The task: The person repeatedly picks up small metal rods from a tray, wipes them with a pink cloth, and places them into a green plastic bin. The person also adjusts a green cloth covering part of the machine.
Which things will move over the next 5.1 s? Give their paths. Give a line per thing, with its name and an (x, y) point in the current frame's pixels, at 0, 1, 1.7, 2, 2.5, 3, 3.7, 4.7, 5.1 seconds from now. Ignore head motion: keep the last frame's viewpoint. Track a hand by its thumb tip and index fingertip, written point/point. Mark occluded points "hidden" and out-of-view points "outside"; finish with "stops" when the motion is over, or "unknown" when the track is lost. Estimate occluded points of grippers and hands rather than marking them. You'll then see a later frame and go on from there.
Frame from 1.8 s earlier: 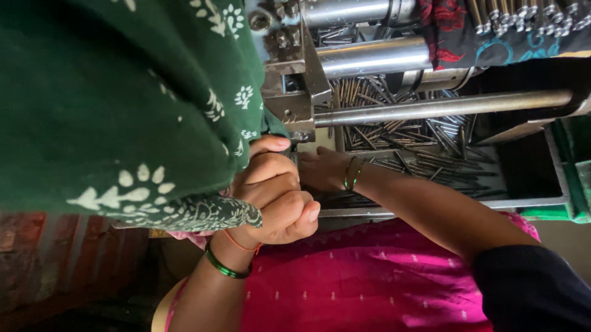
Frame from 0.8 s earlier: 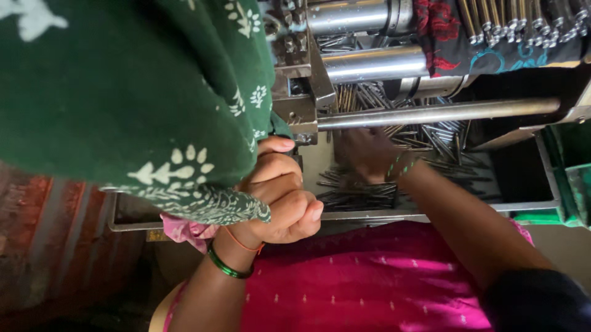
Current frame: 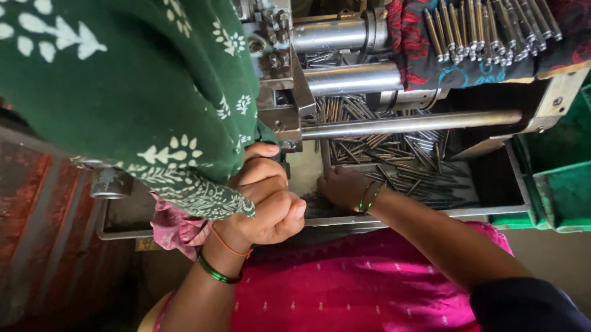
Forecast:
small metal rod: hidden (314, 183) (310, 168) (308, 162) hidden hidden hidden hidden hidden
left hand: (305, 196)/(279, 209) (303, 195)/(279, 208) (301, 192)/(283, 205) (300, 194)/(280, 206) (304, 196)/(285, 209) (303, 196)/(286, 209) (304, 203)/(284, 212) (297, 214)/(276, 224) (293, 214)/(272, 227)
right hand: (328, 191)/(327, 184) (328, 183)/(331, 181) (310, 193)/(291, 180) (309, 195)/(295, 184) (307, 194)/(304, 188) (313, 180)/(314, 175) (361, 162)/(349, 154) (490, 0)/outside outside

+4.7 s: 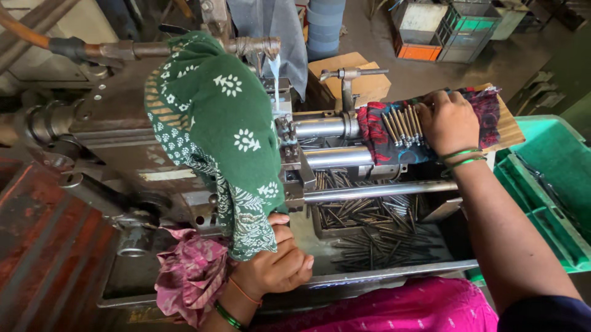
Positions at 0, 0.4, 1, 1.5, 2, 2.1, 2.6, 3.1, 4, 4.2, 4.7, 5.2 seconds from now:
small metal rod: hidden hidden (320, 130) (309, 122) (297, 113) (296, 113) (286, 116) hidden hidden hidden hidden hidden
left hand: (309, 252)/(293, 262) (307, 252)/(291, 263) (310, 256)/(290, 265) (311, 255)/(287, 267) (311, 255)/(287, 268) (310, 255)/(287, 267) (310, 257)/(287, 269) (308, 256)/(291, 265) (312, 241)/(294, 252) (314, 243)/(298, 252) stops
right hand: (418, 107)/(430, 102) (422, 100)/(436, 98) (302, 113)/(295, 112) (308, 112)/(300, 105) (302, 111)/(304, 115) (304, 111)/(307, 112) (291, 118)/(291, 117) (297, 118)/(299, 118) (342, 220)/(339, 185) (329, 208)/(320, 180) (333, 209)/(317, 185) (343, 218)/(318, 191)

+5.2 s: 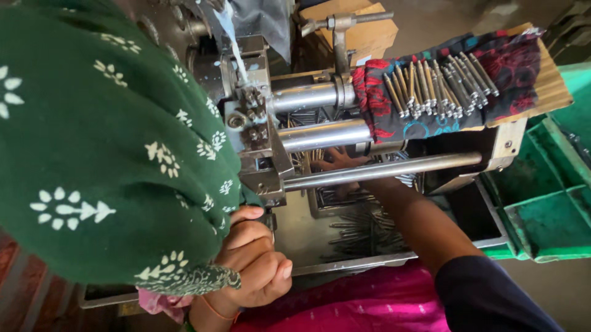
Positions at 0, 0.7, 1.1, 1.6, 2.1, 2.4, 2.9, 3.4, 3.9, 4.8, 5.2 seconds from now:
bunch of small metal rods: hidden hidden hidden hidden hidden (362, 179) (400, 196) (444, 218) outside hidden hidden
left hand: (289, 256)/(274, 266) (286, 256)/(274, 265) (286, 256)/(273, 265) (289, 255)/(271, 266) (289, 254)/(269, 264) (288, 255)/(265, 269) (284, 248)/(263, 266) (283, 243)/(270, 258) (283, 239)/(268, 255) (287, 247)/(261, 265) (285, 263)/(268, 267)
right hand: (341, 192)/(313, 163) (341, 201)/(319, 168) (336, 189)/(322, 170) (344, 188)/(333, 172) (349, 183)/(347, 172) (359, 190)/(363, 166) (395, 195)/(392, 188) (434, 210)/(428, 203) outside (358, 190)/(349, 162) (329, 171)/(332, 135)

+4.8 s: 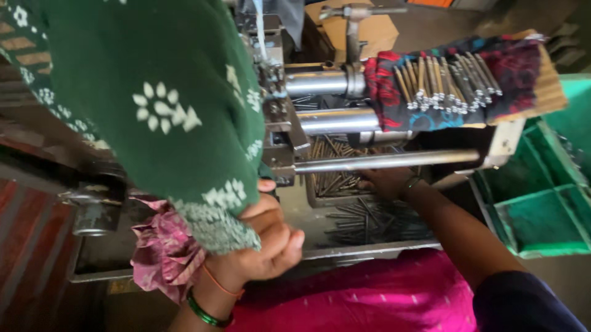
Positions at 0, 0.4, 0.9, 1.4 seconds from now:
left hand: (301, 229)/(274, 246) (301, 243)/(281, 248) stops
right hand: (356, 189)/(349, 161) (328, 169)/(333, 134) (319, 178)/(316, 150) (341, 182)/(336, 165)

